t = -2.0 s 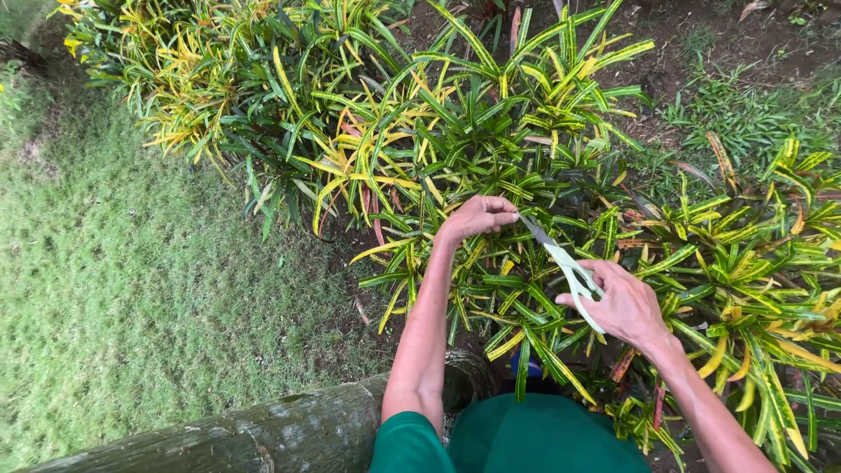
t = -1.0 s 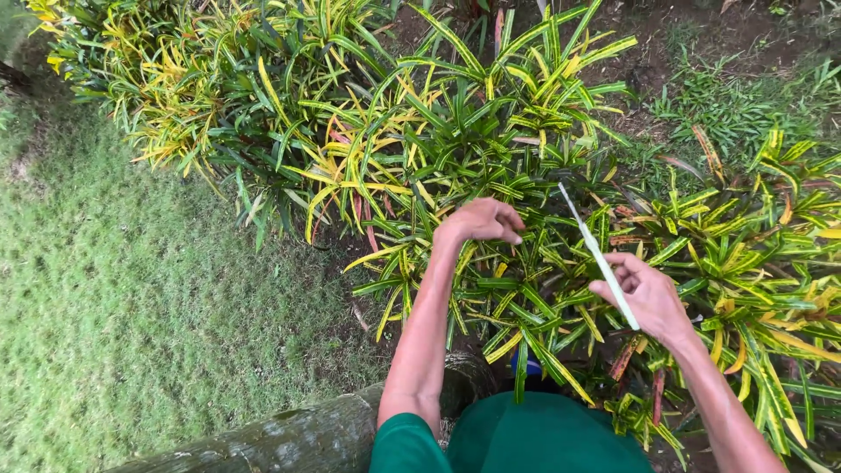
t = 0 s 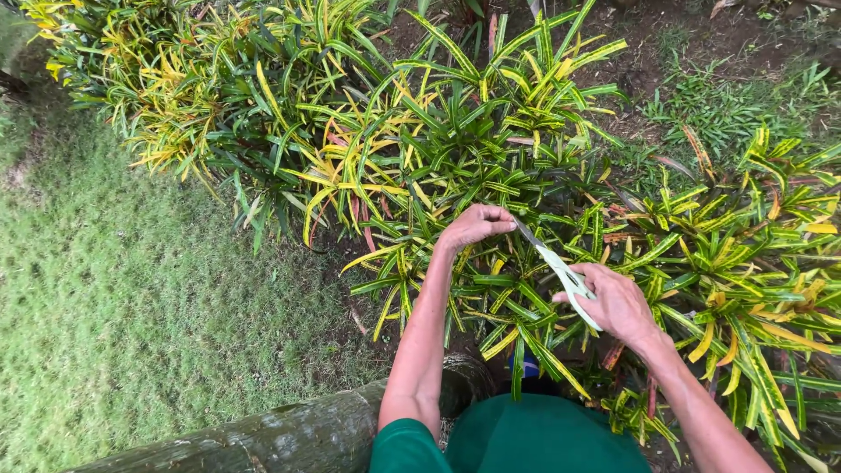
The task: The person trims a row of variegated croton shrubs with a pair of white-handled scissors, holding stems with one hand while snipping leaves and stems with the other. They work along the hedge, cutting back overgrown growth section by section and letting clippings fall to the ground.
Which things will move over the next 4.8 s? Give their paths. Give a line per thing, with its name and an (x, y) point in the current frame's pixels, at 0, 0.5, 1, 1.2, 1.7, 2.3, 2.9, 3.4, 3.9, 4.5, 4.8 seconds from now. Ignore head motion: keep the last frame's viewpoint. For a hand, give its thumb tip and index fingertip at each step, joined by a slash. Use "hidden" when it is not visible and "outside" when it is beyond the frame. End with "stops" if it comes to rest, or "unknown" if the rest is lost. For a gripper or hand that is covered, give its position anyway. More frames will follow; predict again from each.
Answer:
white-handled scissors: (552, 260) (650, 254) (596, 270) (586, 261) (577, 259) (538, 244) (523, 236) (512, 221) (543, 202) (549, 222) (546, 217)
left hand: (515, 229)/(512, 230) (544, 205)/(548, 193) (485, 178)/(481, 180) (474, 180)/(475, 177) (458, 184)/(459, 177) (463, 181)/(466, 199) (471, 204)/(470, 213) (465, 203)/(468, 207) (459, 182)/(459, 191) (458, 200)/(458, 196) (453, 203)/(455, 200)
right hand: (558, 300)/(572, 270) (644, 297)/(658, 269) (603, 307)/(603, 287) (589, 307)/(599, 276) (585, 296)/(582, 272) (548, 260)/(543, 260) (533, 243)/(529, 252) (521, 232)/(522, 241) (553, 232)/(554, 222) (555, 245)/(554, 235) (557, 237)/(553, 232)

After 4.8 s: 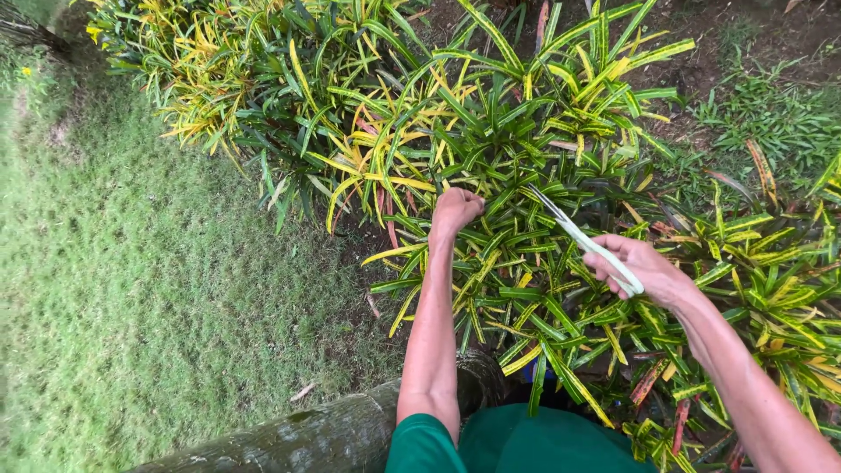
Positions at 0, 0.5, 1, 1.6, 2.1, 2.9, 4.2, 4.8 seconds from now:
white-handled scissors: (578, 235) (529, 228) (522, 219) (529, 195) (515, 182) (559, 152) (548, 122) (569, 137)
left hand: (478, 206)/(480, 203) (474, 193)/(477, 199) (477, 194)/(482, 197) (472, 164)/(473, 169) (473, 168)/(478, 173) (454, 157)/(449, 156) (503, 114)/(505, 109) (473, 104)/(482, 102)
right hand: (588, 259)/(584, 251) (545, 221)/(529, 244) (532, 226)/(524, 239) (537, 198)/(533, 214) (524, 188)/(527, 197) (570, 174)/(573, 164) (567, 153)/(569, 111) (576, 159)/(580, 160)

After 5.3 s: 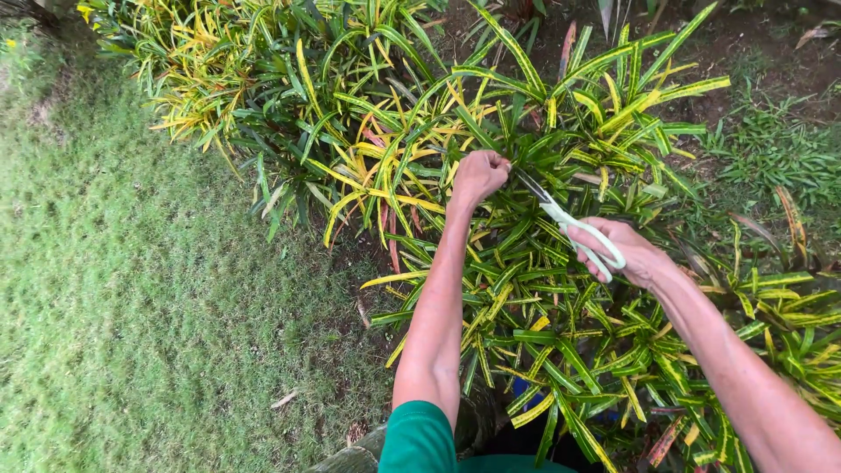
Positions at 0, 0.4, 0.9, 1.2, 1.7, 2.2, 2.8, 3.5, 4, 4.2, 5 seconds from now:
white-handled scissors: (561, 217) (553, 203) (603, 199) (608, 217) (568, 234) (589, 236) (570, 216) (572, 224) (645, 238) (640, 236) (578, 179)
left hand: (505, 170)/(506, 170) (508, 169)/(510, 173) (488, 186)/(484, 170) (468, 160)/(472, 156) (476, 176)/(474, 194) (508, 224)/(520, 198) (502, 187)/(515, 185) (521, 180)/(514, 182) (542, 188)/(555, 175) (544, 181)/(558, 173) (533, 156)/(535, 157)
right hand: (569, 229)/(567, 236) (561, 219)/(560, 226) (607, 224)/(606, 221) (615, 240)/(610, 237) (579, 253)/(574, 255) (593, 272)/(602, 251) (587, 257)/(595, 207) (587, 259)/(596, 221) (645, 287)/(676, 243) (641, 285)/(668, 245) (594, 217)/(605, 174)

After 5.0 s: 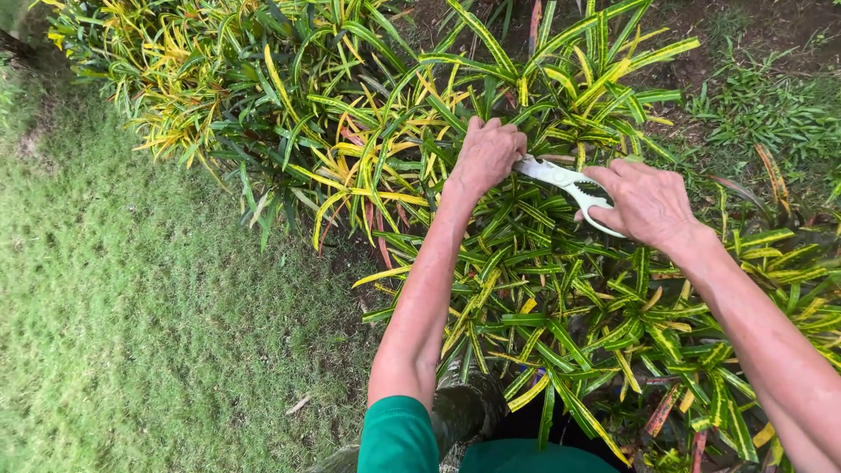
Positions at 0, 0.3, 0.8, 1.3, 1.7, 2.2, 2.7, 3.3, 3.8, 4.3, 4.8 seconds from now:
white-handled scissors: (562, 177) (570, 181) (633, 221) (596, 226) (600, 218) (583, 210) (652, 219) (629, 200) (638, 222) (631, 186) (630, 176)
left hand: (517, 156)/(519, 157) (519, 157)/(523, 157) (556, 139)/(554, 127) (546, 151)/(536, 157) (545, 157)/(543, 154) (543, 164)/(547, 165) (581, 160)/(598, 140) (592, 143)/(596, 146) (588, 146)/(606, 137) (587, 137)/(592, 136) (598, 131)/(601, 129)
right hand: (581, 215)/(589, 170) (589, 213)/(593, 178) (646, 242)/(630, 241) (611, 234)/(588, 248) (616, 226)/(590, 239) (586, 223)/(573, 228) (647, 244)/(645, 238) (618, 248)/(653, 209) (631, 273)/(671, 233) (619, 235)/(658, 195) (634, 218)/(654, 186)

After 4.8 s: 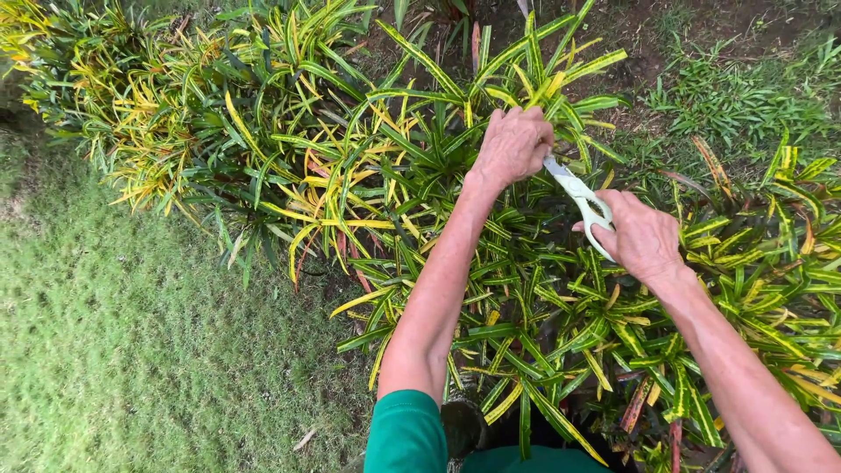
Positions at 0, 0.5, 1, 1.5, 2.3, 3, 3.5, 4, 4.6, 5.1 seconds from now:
white-handled scissors: (576, 189) (592, 275) (560, 280) (554, 270) (571, 308) (554, 295) (546, 285) (554, 283) (580, 291) (568, 281)
left hand: (540, 152)/(543, 149) (509, 231)/(523, 222) (506, 229)/(514, 227) (505, 227)/(510, 226) (486, 258)/(507, 252) (504, 248)/(506, 242) (505, 243)/(508, 238) (505, 244)/(508, 242) (532, 228)/(527, 226) (535, 229)/(532, 230)
right hand: (586, 228)/(599, 195) (594, 325)/(619, 279) (563, 326)/(586, 281) (563, 312)/(578, 274) (572, 360)/(597, 314) (556, 346)/(579, 298) (548, 332)/(571, 289) (556, 323)/(575, 287) (590, 311)/(581, 314) (575, 298)/(565, 300)

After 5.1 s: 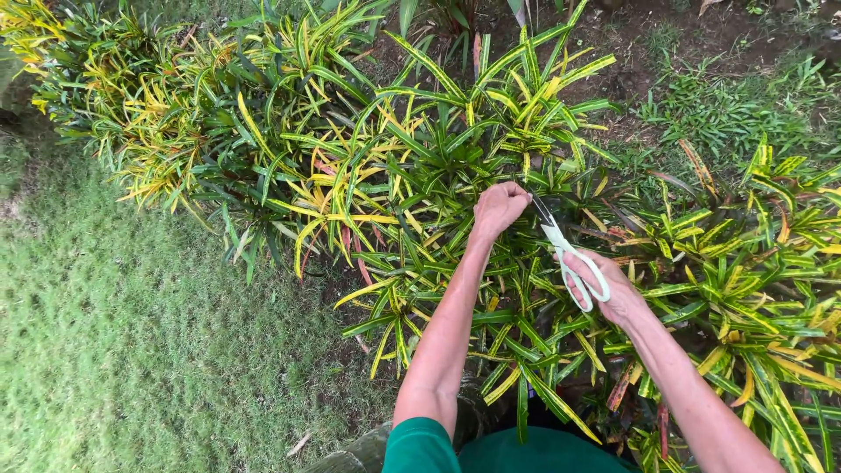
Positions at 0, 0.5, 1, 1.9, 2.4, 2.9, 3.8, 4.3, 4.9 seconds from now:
white-handled scissors: (559, 242) (601, 232) (608, 255) (525, 215) (498, 198) (491, 185) (508, 172) (509, 175) (538, 166)
left hand: (529, 197)/(526, 199) (498, 200)/(500, 201) (499, 225)/(496, 225) (448, 161)/(444, 156) (454, 169)/(458, 171) (454, 169)/(455, 173) (456, 148)/(456, 147) (464, 157)/(466, 161) (452, 118)/(453, 112)
right hand: (565, 256)/(556, 261) (609, 251)/(598, 253) (618, 274)/(610, 277) (535, 232)/(528, 234) (511, 204)/(505, 220) (502, 199)/(497, 204) (514, 197)/(522, 182) (515, 200)/(525, 183) (547, 182)/(542, 185)

